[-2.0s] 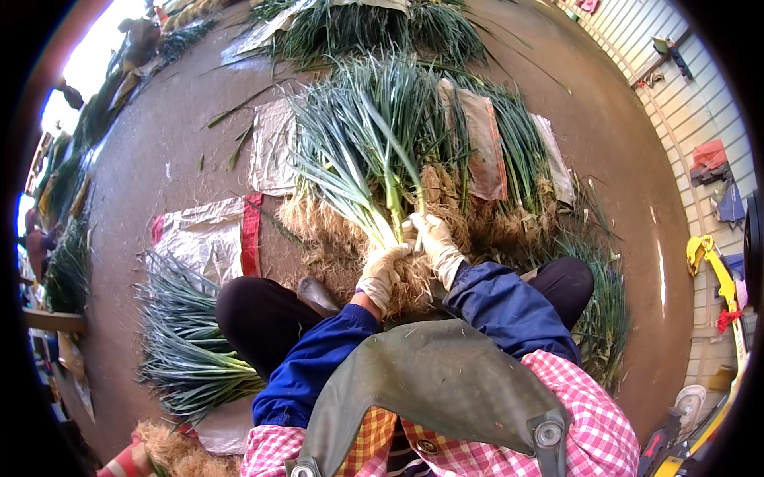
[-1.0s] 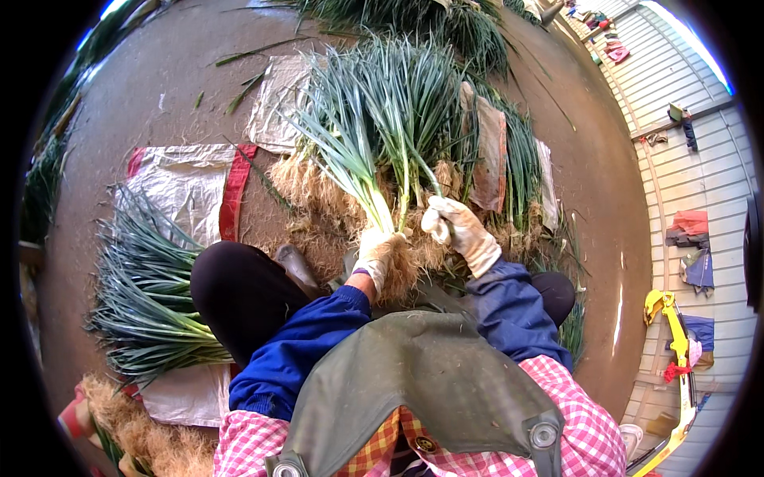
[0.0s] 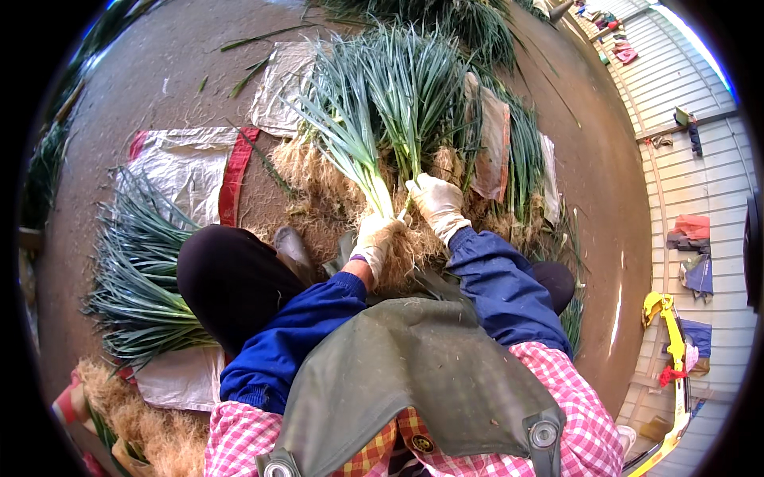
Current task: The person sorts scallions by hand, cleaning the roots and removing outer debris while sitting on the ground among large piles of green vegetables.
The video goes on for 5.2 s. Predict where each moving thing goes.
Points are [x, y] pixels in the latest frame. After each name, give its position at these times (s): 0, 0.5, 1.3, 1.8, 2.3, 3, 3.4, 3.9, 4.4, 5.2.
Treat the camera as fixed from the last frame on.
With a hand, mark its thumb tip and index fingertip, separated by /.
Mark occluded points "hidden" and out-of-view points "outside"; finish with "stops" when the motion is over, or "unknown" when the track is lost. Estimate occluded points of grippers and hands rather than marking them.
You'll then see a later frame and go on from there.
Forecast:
bunch of scallions: [366, 175] [368, 177] [371, 153] [375, 176] [383, 170] [359, 166] [372, 171] [365, 170] [379, 160] [356, 158]
left hand: [404, 224]/[403, 219] [401, 216]/[404, 219] [396, 224]/[401, 216] [394, 220]/[402, 216] [417, 215]/[424, 212] [395, 207]/[402, 202] [404, 212]/[408, 211] [391, 207]/[397, 205] [402, 202]/[411, 197] [392, 199]/[397, 195]
right hand: [407, 183]/[420, 187] [442, 200]/[436, 205] [391, 194]/[391, 196] [415, 224]/[405, 224] [582, 304]/[588, 295] [416, 162]/[423, 162] [391, 175]/[393, 181] [429, 175]/[420, 178] [447, 165]/[442, 166] [407, 143]/[415, 143]

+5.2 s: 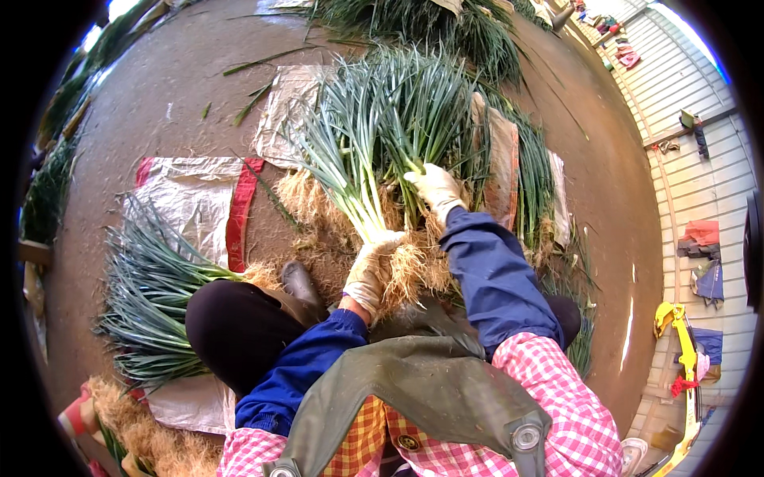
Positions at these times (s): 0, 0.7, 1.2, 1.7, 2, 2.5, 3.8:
right hand: [412, 175]/[420, 174] [441, 173]/[439, 176] [442, 201]/[432, 212] [473, 190]/[447, 188] [399, 219]/[393, 224] [468, 204]/[454, 212] [420, 210]/[407, 220]

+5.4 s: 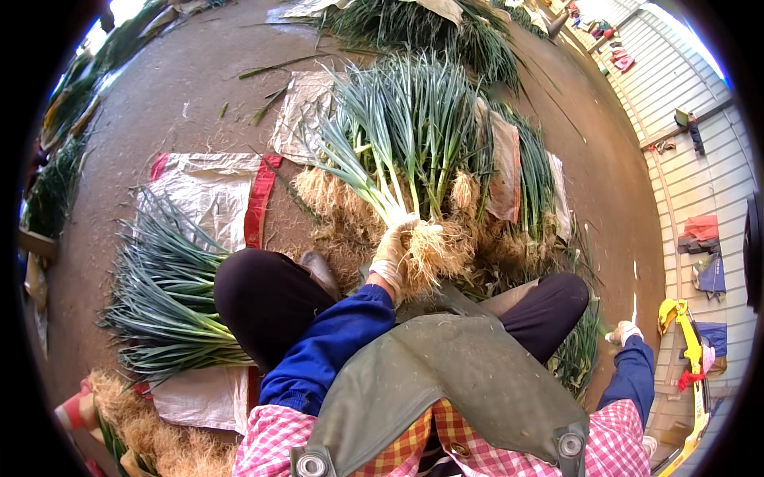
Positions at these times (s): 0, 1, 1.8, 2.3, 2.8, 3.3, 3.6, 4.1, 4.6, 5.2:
left hand: [415, 220]/[423, 219] [410, 223]/[419, 220] [421, 232]/[428, 230] [421, 236]/[424, 233] [418, 224]/[428, 221] [416, 214]/[424, 210] [409, 208]/[419, 206] [406, 209]/[417, 207] [406, 208]/[420, 206] [414, 223]/[423, 222]
right hand: [606, 321]/[614, 315] [452, 181]/[443, 186] [408, 195]/[417, 193] [412, 200]/[407, 205] [458, 202]/[453, 203] [444, 216]/[431, 217] [483, 209]/[469, 210] [434, 210]/[428, 221] [456, 185]/[457, 191] [408, 174]/[422, 185]

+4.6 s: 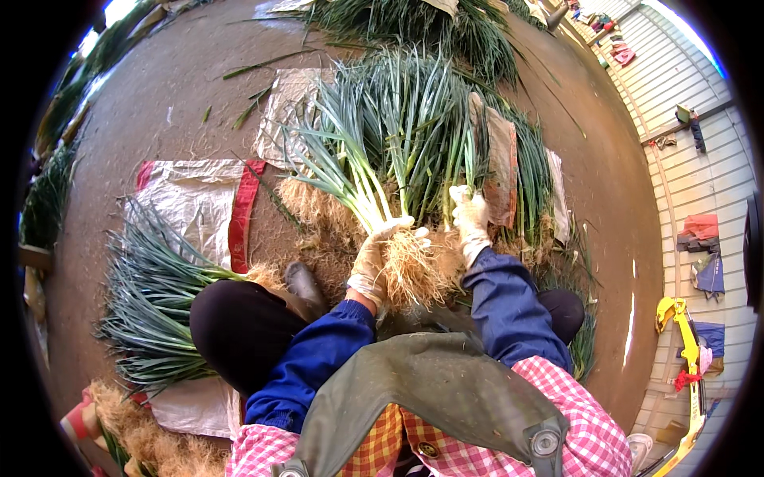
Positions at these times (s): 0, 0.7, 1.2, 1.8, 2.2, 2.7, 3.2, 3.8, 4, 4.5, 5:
bunch of scallions: [364, 193] [361, 202] [359, 201] [364, 202] [361, 198] [373, 193] [371, 202] [377, 205] stops
thin single scallion: hidden hidden hidden hidden [432, 243] [610, 321] hidden hidden hidden hidden hidden
left hand: [391, 225]/[407, 220] [400, 242]/[410, 238] [397, 233]/[409, 231] [397, 240]/[408, 236] [390, 231]/[401, 229] [396, 230]/[419, 226] [395, 240]/[415, 236] [410, 253]/[423, 247] [411, 257]/[420, 250] [418, 255]/[420, 247] [415, 260]/[416, 257]
right hand: [449, 192]/[450, 198] [396, 182]/[412, 192] [440, 232]/[434, 229] [428, 228]/[418, 239] [452, 262]/[448, 270] [612, 335]/[614, 339] [438, 267]/[426, 264] [458, 234]/[435, 236] [419, 259]/[406, 257] [414, 225]/[421, 233] [395, 224]/[405, 223]

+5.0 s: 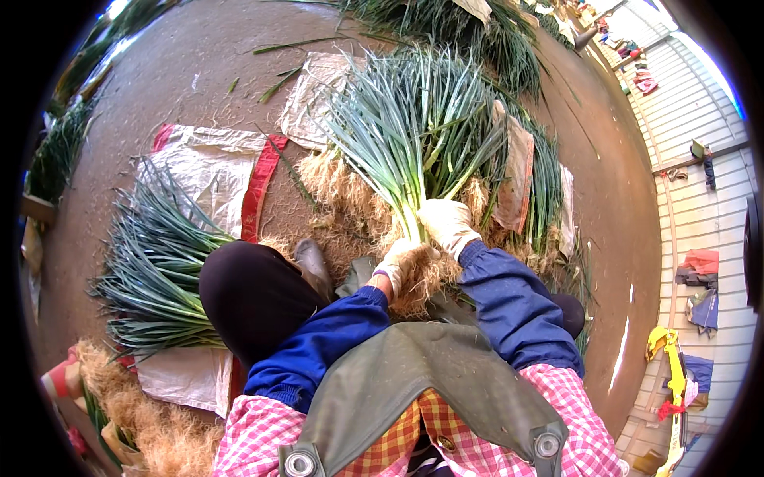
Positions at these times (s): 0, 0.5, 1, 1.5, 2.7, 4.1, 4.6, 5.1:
left hand: [430, 250]/[431, 248] [434, 235]/[437, 232] [428, 238]/[426, 234] [429, 232]/[429, 228] [429, 229]/[434, 223] [423, 231]/[431, 231] [424, 230]/[433, 225] [430, 249]/[440, 247]
right hand: [414, 213]/[424, 214] [447, 256]/[446, 255] [443, 196]/[444, 210] [421, 214]/[426, 219] [426, 191]/[423, 201] [446, 255]/[446, 260] [551, 266]/[553, 273] [444, 201]/[418, 207]

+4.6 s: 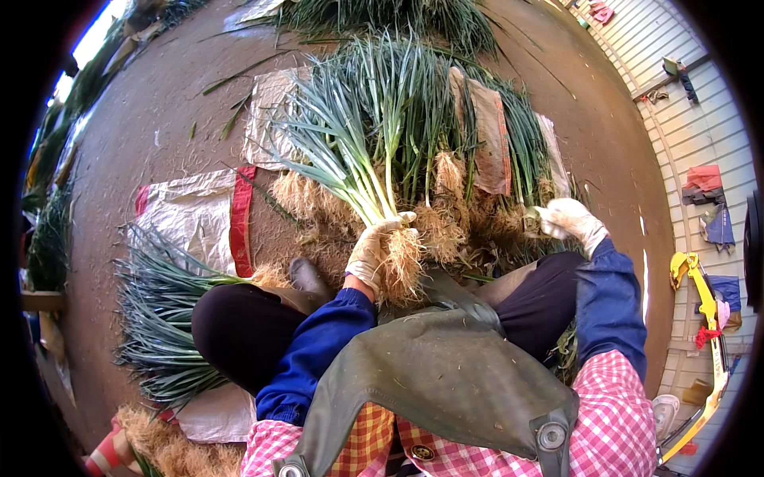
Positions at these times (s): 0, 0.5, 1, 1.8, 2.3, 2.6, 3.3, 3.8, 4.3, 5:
bunch of scallions: [368, 185] [379, 185] [468, 139] [568, 132] [564, 123] [569, 123] [578, 150] [570, 145] [534, 133] [533, 131]
left hand: [401, 222]/[410, 214] [407, 241]/[418, 235] [440, 183]/[460, 197] [512, 123]/[527, 149] [472, 261]/[457, 243] [526, 139]/[532, 156] [378, 159]/[374, 131] [527, 112]/[507, 93] [485, 121]/[482, 128] [368, 216]/[369, 185]
right hand: [546, 224]/[551, 230] [412, 187]/[392, 200] [491, 92]/[427, 94] [572, 114]/[560, 88] [591, 123]/[578, 92] [584, 118]/[568, 84] [607, 140]/[590, 117] [592, 136]/[571, 101] [557, 118]/[530, 88] [571, 117]/[555, 110]

